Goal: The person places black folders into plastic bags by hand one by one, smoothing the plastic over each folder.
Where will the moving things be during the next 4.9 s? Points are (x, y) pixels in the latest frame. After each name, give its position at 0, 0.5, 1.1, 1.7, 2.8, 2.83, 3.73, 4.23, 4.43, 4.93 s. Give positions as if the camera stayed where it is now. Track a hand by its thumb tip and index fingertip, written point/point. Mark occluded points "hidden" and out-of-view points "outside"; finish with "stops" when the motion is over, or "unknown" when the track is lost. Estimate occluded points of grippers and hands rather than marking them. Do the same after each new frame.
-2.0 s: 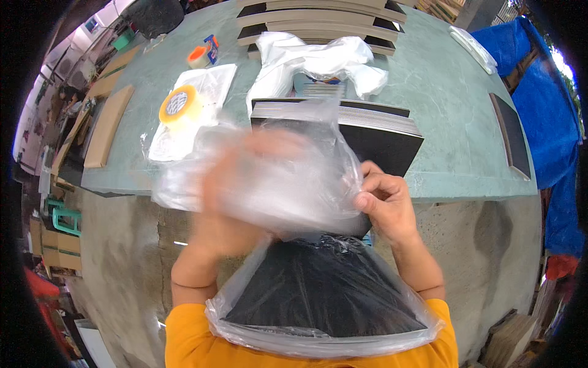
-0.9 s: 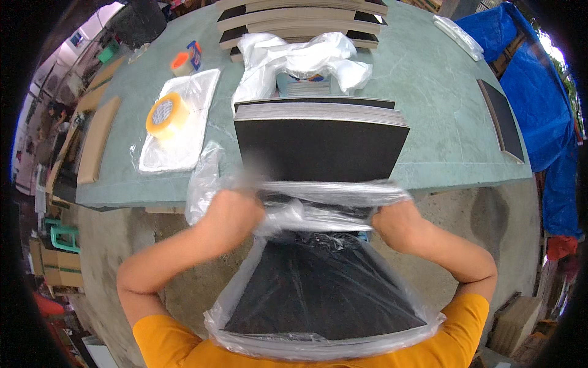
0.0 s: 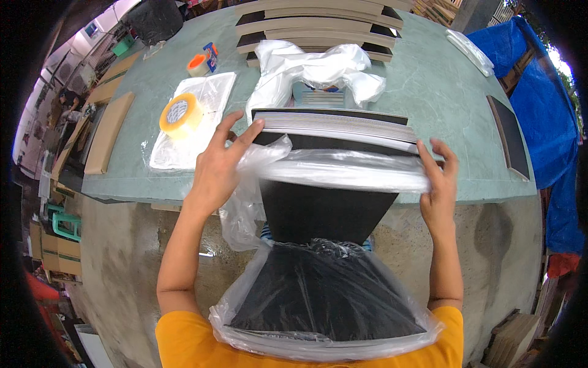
black and white folder: (326, 198) (321, 255) (318, 312) (321, 297) stops
clear plastic bag: (335, 170) (322, 256) (319, 314) (323, 298) stops
clear plastic bag: hidden hidden hidden (312, 200) (352, 215) (346, 209) (325, 186) (334, 207) (319, 195) (359, 203)
left hand: (235, 161)/(255, 125) (261, 242)/(270, 234) (306, 283)/(308, 273) (254, 96)/(272, 130) (317, 192)/(335, 179) (307, 181)/(321, 167) (276, 179)/(280, 176) (311, 202)/(301, 188) (265, 165)/(256, 154) (356, 216)/(347, 217)
right hand: (431, 184)/(423, 144) (378, 255)/(374, 250) (335, 294)/(325, 273) (351, 207)/(342, 200) (360, 196)/(378, 182) (363, 197)/(382, 185) (385, 196)/(369, 188) (352, 200)/(350, 206) (405, 176)/(395, 187) (393, 194)/(395, 158)

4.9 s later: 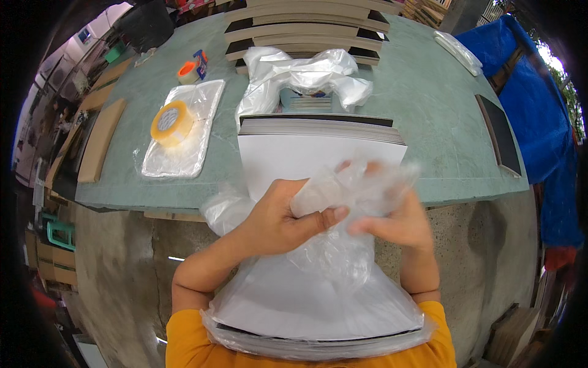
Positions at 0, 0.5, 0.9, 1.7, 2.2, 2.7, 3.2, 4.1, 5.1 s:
black and white folder: (317, 166) (317, 166) (317, 166) (317, 227) (316, 294) stops
clear plastic bag: (347, 207) (366, 237) (328, 242) (316, 227) (316, 294) stops
clear plastic bag: hidden hidden hidden hidden hidden hidden (303, 206) (329, 212) (349, 240)
left hand: (346, 220)/(337, 221) (299, 221)/(300, 213) (273, 265)/(271, 260) (222, 214)/(230, 192) (254, 248)/(253, 241) (306, 253)/(303, 246) (299, 190)/(293, 182) (203, 204)/(207, 203) (337, 251)/(335, 236)
right hand: (382, 197)/(384, 161) (426, 262)/(397, 246) (398, 232)/(394, 219) (417, 230)/(408, 211) (380, 249)/(380, 247) (326, 273)/(325, 255) (331, 231)/(324, 225) (424, 191)/(418, 194) (363, 232)/(376, 178)

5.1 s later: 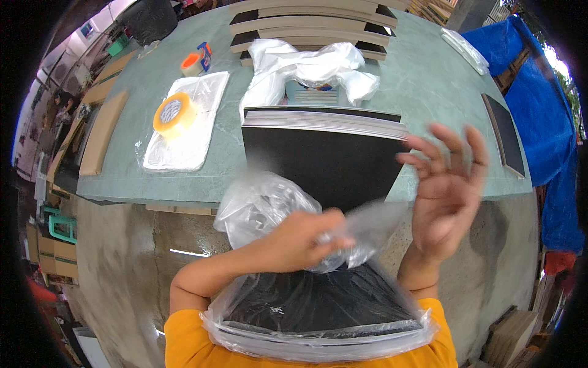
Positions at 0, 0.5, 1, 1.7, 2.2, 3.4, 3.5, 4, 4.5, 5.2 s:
black and white folder: (326, 170) (326, 170) (326, 170) (321, 210) (316, 235) (307, 293) (308, 293) (311, 298) (312, 300) (321, 296)
clear plastic bag: (354, 235) (355, 228) (320, 236) (325, 193) (316, 236) (309, 297) (310, 296) (312, 298) (312, 301) (321, 296)
left hand: (341, 245)/(340, 230) (291, 227)/(296, 217) (267, 256)/(261, 248) (223, 190)/(233, 164) (253, 247)/(258, 238) (195, 213)/(192, 209) (254, 240)/(251, 235) (261, 239)/(259, 228) (305, 274)/(304, 272) (301, 173)/(291, 138)
right hand: (371, 226)/(384, 171) (367, 246)/(354, 233) (386, 243)/(387, 228) (426, 212)/(422, 187) (383, 238)/(383, 243) (381, 315)/(354, 303) (377, 314)/(350, 302) (352, 258)/(347, 253) (330, 284)/(320, 266) (344, 235)/(343, 212)

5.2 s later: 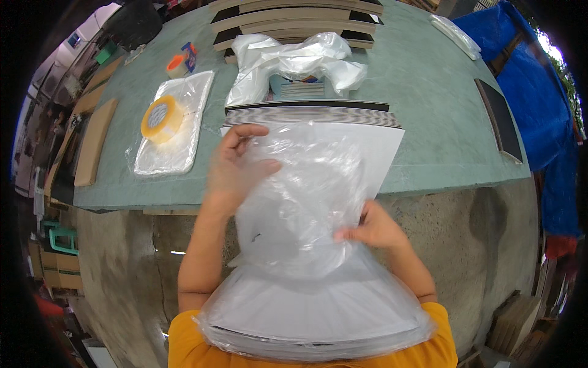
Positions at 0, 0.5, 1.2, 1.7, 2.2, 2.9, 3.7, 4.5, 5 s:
black and white folder: (317, 175) (317, 175) (317, 175) (317, 175) (317, 175) (317, 175) (317, 175) (317, 175) (312, 231)
clear plastic bag: (303, 195) (330, 217) (326, 209) (321, 211) (326, 212) (362, 219) (329, 249) (274, 177) (311, 231)
left hand: (286, 170)/(274, 134) (322, 210)/(309, 201) (270, 214)/(265, 214) (308, 219)/(300, 205) (322, 217)/(305, 212) (332, 248)/(335, 230) (251, 272)/(261, 269) (188, 150)/(181, 135) (210, 230)/(224, 199)
right hand: (336, 231)/(334, 207) (342, 200)/(338, 197) (393, 176)/(383, 177) (341, 204)/(332, 196) (341, 206)/(353, 210) (366, 210)/(368, 182) (374, 248)/(371, 244) (381, 192)/(378, 169) (416, 227)/(402, 208)

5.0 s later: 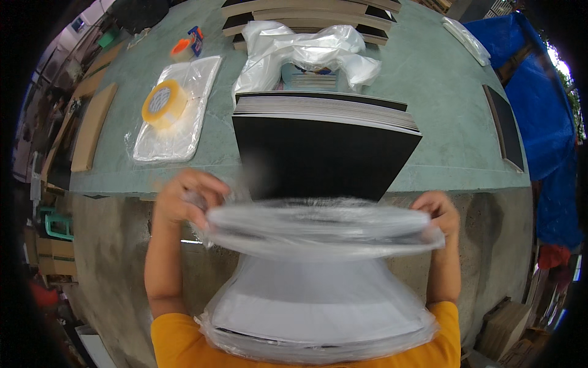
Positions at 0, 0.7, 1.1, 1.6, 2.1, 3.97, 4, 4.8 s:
black and white folder: (322, 228) (308, 278) (315, 293) stops
clear plastic bag: (322, 228) (306, 275) (315, 293) stops
clear plastic bag: (227, 218) (231, 232) (242, 220) (298, 219) (323, 228) (353, 216) (342, 198) (320, 222)
left hand: (214, 223)/(230, 191) (259, 329)/(281, 327) (339, 227)/(346, 203) (293, 193)/(282, 158) (295, 205)/(296, 182) (280, 256)/(271, 248) (258, 223)/(252, 216) (216, 216)/(227, 208)
right hand: (423, 229)/(411, 209) (384, 319)/(340, 308) (314, 243)/(307, 233) (345, 253)/(340, 231) (354, 212)/(355, 209) (434, 162)/(439, 151) (425, 171)/(428, 158) (423, 225)/(416, 211)

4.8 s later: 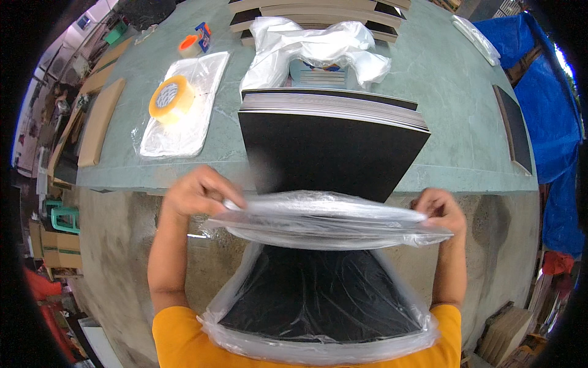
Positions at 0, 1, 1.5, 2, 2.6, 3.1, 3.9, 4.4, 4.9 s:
black and white folder: (329, 156) (329, 156) (322, 190) (326, 181) (323, 287) (321, 293) (324, 276) stops
clear plastic bag: (326, 221) (333, 210) (328, 157) (325, 203) (323, 287) (321, 293) (324, 276) stops
bundle of whitish plastic bags: (314, 44) (314, 44) (314, 44) (314, 44) (314, 44) (314, 44) (314, 44) (353, 51) (335, 47)
left hand: (222, 213)/(233, 205) (258, 247)/(251, 244) (220, 147)/(238, 105) (217, 192)/(224, 169) (263, 232)/(265, 233) (266, 228)/(267, 226) (329, 184)/(338, 172) (356, 48)/(348, 44) (329, 9)/(323, 8)
right hand: (430, 227)/(423, 212) (421, 211)/(418, 196) (437, 170)/(426, 129) (449, 220)/(450, 208) (379, 229)/(375, 230) (370, 228)/(368, 226) (327, 257)/(318, 245) (323, 248)/(317, 238) (324, 247)/(317, 237)

